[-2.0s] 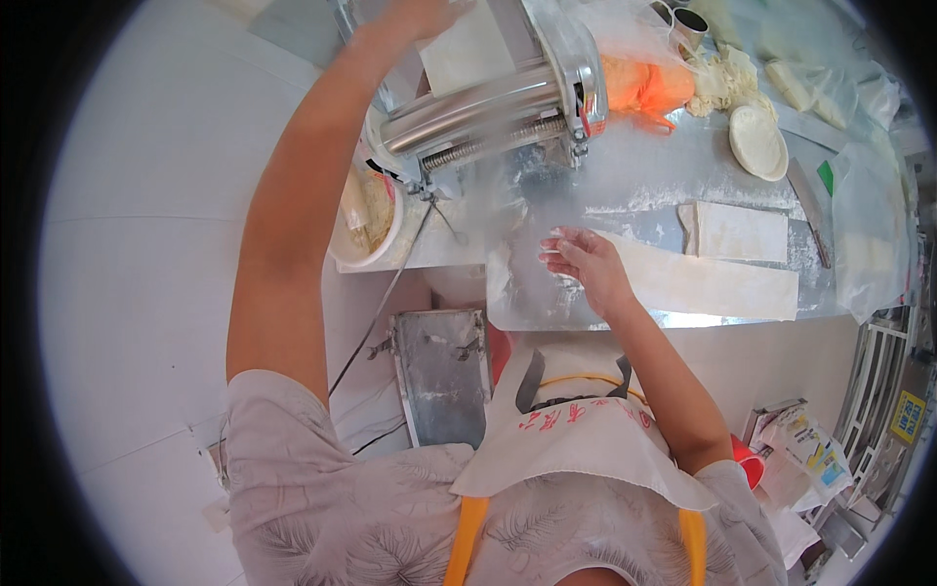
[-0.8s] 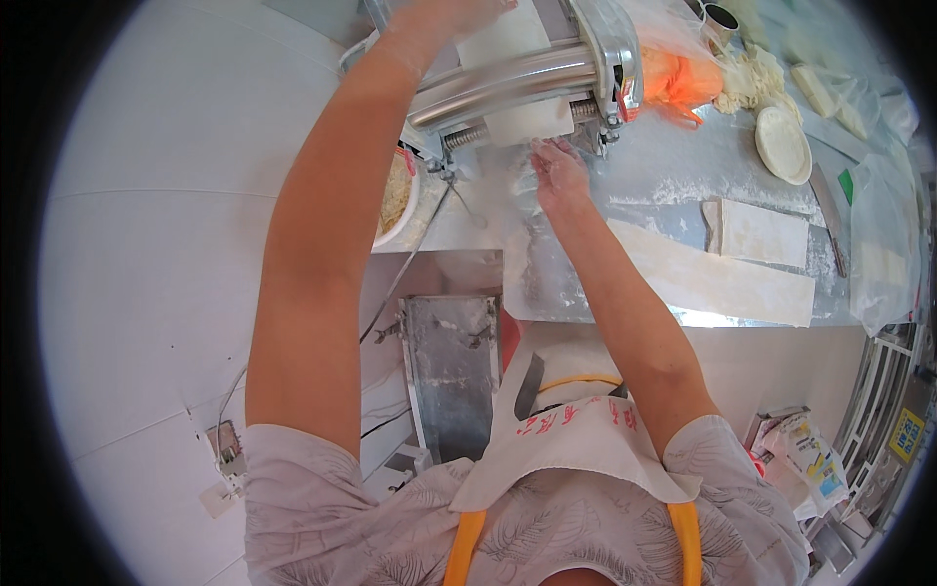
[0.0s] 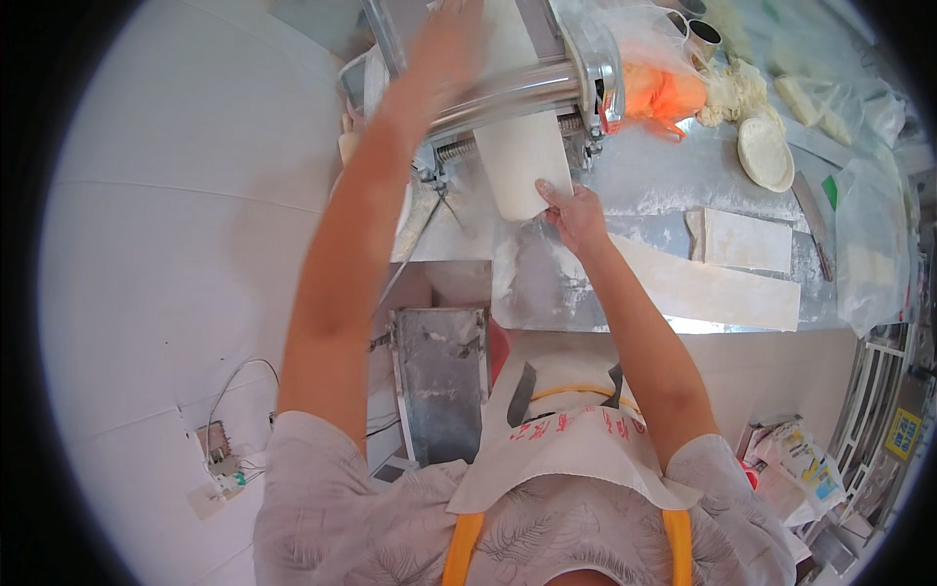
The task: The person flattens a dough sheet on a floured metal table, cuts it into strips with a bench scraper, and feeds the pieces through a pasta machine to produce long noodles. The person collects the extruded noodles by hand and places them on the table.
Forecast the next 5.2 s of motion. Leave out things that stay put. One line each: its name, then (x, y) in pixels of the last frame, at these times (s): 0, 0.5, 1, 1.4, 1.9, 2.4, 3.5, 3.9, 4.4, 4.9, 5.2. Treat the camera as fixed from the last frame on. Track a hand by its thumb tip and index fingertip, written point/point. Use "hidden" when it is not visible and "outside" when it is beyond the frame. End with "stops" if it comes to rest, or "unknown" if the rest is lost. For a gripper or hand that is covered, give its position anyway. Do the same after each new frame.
long dough sheet: (512, 117) (518, 116) (525, 132) (528, 150) (536, 164) (544, 178) (535, 207) (539, 232) (539, 244) (557, 249) (560, 255)
left hand: (476, 33)/(467, 3) (511, 164)/(516, 163) (523, 188)/(527, 179) (515, 152)/(523, 153) (512, 146)/(521, 144) (516, 147)/(527, 146) (515, 162)/(521, 154) (518, 183)/(524, 175) (509, 184)/(514, 169) (524, 157)/(528, 149) (526, 182)/(527, 170)
right hand: (536, 184)/(534, 182) (554, 215)/(550, 210) (554, 216)/(548, 208) (559, 241)/(553, 238) (562, 272)/(556, 268) (567, 296)/(563, 293) (572, 340)/(571, 340) (575, 358)/(571, 352) (578, 383)/(578, 382) (595, 385)/(595, 385) (614, 391)/(617, 393)

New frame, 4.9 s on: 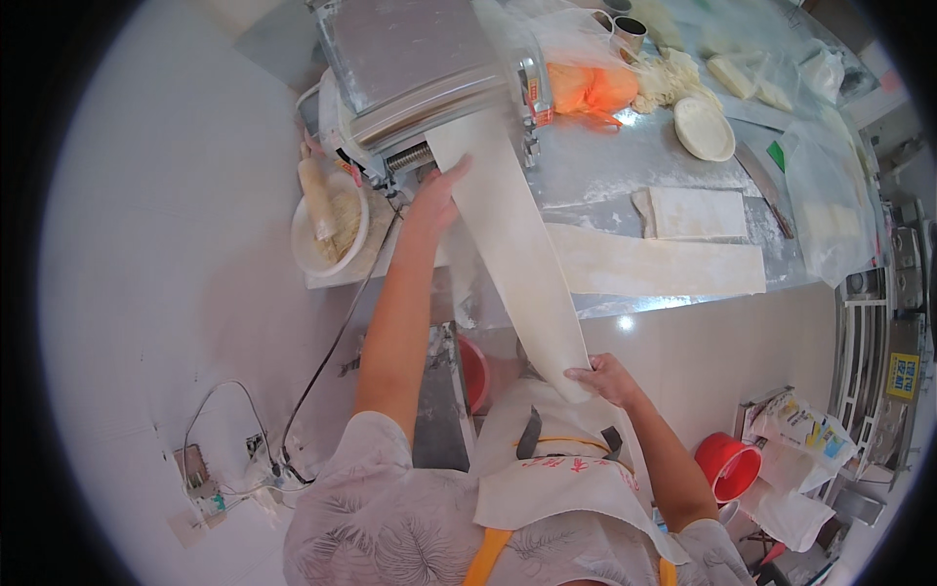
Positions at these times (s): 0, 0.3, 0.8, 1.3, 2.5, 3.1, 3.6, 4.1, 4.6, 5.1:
long dough sheet: (512, 246) (518, 251) (662, 280) (662, 271) stops
flat pale dough sheet: (697, 212) (697, 212) (697, 212) (697, 212) (704, 163) (389, 0) (408, 34) (420, 43) (424, 61) (427, 67)
left hand: (468, 158)/(473, 152) (473, 181)/(474, 172) (543, 260)/(543, 251) (531, 283)/(518, 274) (626, 182)/(659, 192) outside outside outside (427, 4)/outside (432, 10)/outside
right hand: (569, 374)/(570, 375) (590, 377)/(593, 379) (752, 286)/(753, 278) (750, 247)/(755, 242) (754, 137)/(735, 135) (433, 86)/(428, 91) (531, 207)/(521, 208) (494, 194)/(485, 198) (491, 189)/(481, 191) (484, 157)/(484, 155)

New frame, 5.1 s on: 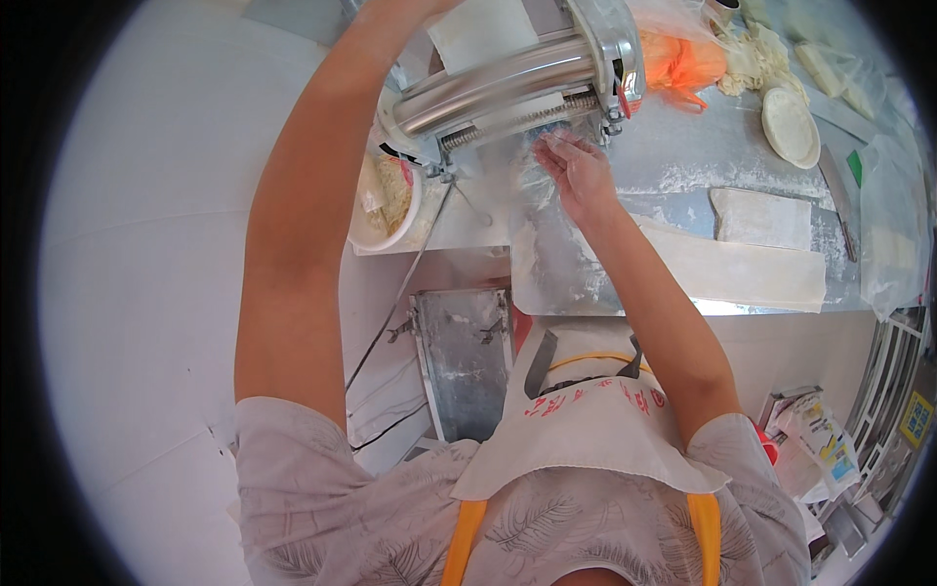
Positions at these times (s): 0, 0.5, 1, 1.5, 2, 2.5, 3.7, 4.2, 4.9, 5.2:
flat pale dough sheet: (483, 29) (489, 31) (503, 48) (509, 68) (521, 99) (534, 116) (543, 153) (548, 165) (557, 176) (555, 174)
left hand: outside outside outside (534, 200)/(533, 188) (542, 232)/(547, 230) (531, 177)/(540, 180) outside (473, 7)/(460, 1) (465, 15)/(473, 4) (456, 26)/(448, 10)
right hand: (554, 139)/(553, 134) (544, 144)/(556, 133) (553, 164)/(552, 166) (574, 195)/(569, 192) (561, 189)/(555, 192) (568, 220)/(565, 225) (587, 272)/(584, 274) (598, 282)/(594, 282) (605, 297)/(603, 297) (609, 302)/(607, 301)

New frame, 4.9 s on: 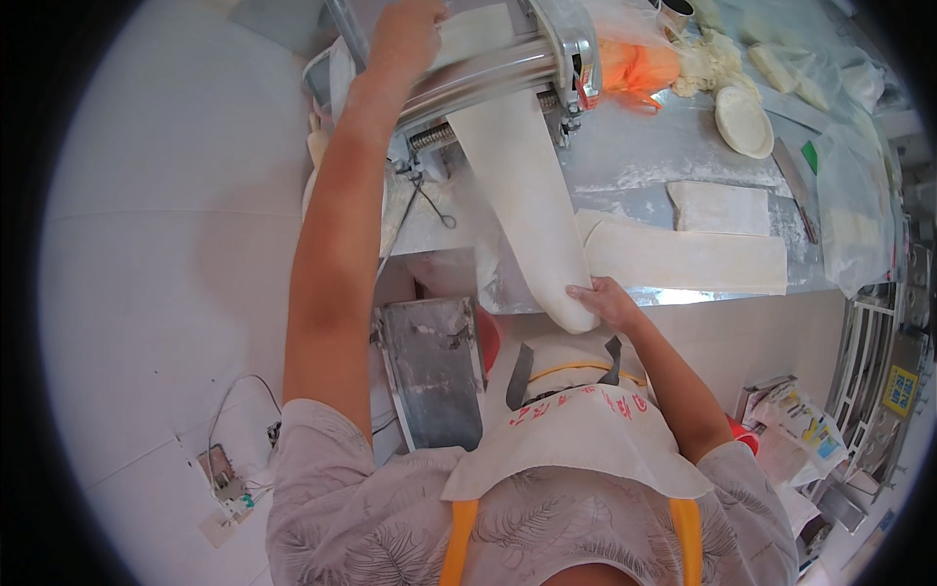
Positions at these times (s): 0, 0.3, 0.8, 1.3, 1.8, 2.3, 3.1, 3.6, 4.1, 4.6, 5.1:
flat pale dough sheet: (518, 176) (516, 174) (532, 188) (537, 200) (543, 228) (550, 245) (652, 269) (660, 258) stops
left hand: (435, 23)/(443, 13) (427, 32)/(421, 17) (509, 183)/(500, 178) (500, 160)/(509, 158) (502, 179)/(511, 175) (519, 207)/(517, 196) (588, 260)/(586, 243) (615, 287)/(621, 302) (329, 141)/(379, 170) (357, 101)/(400, 148) (355, 99)/(388, 152)
right hand: (571, 291)/(568, 293) (574, 296)/(572, 297) (591, 315)/(590, 314) (601, 334)/(603, 337) (620, 355)/(619, 354) (636, 373)/(630, 366) (764, 329)/(768, 307) (757, 205)/(758, 197) (592, 27)/(573, 92) (573, 23)/(581, 86) unknown

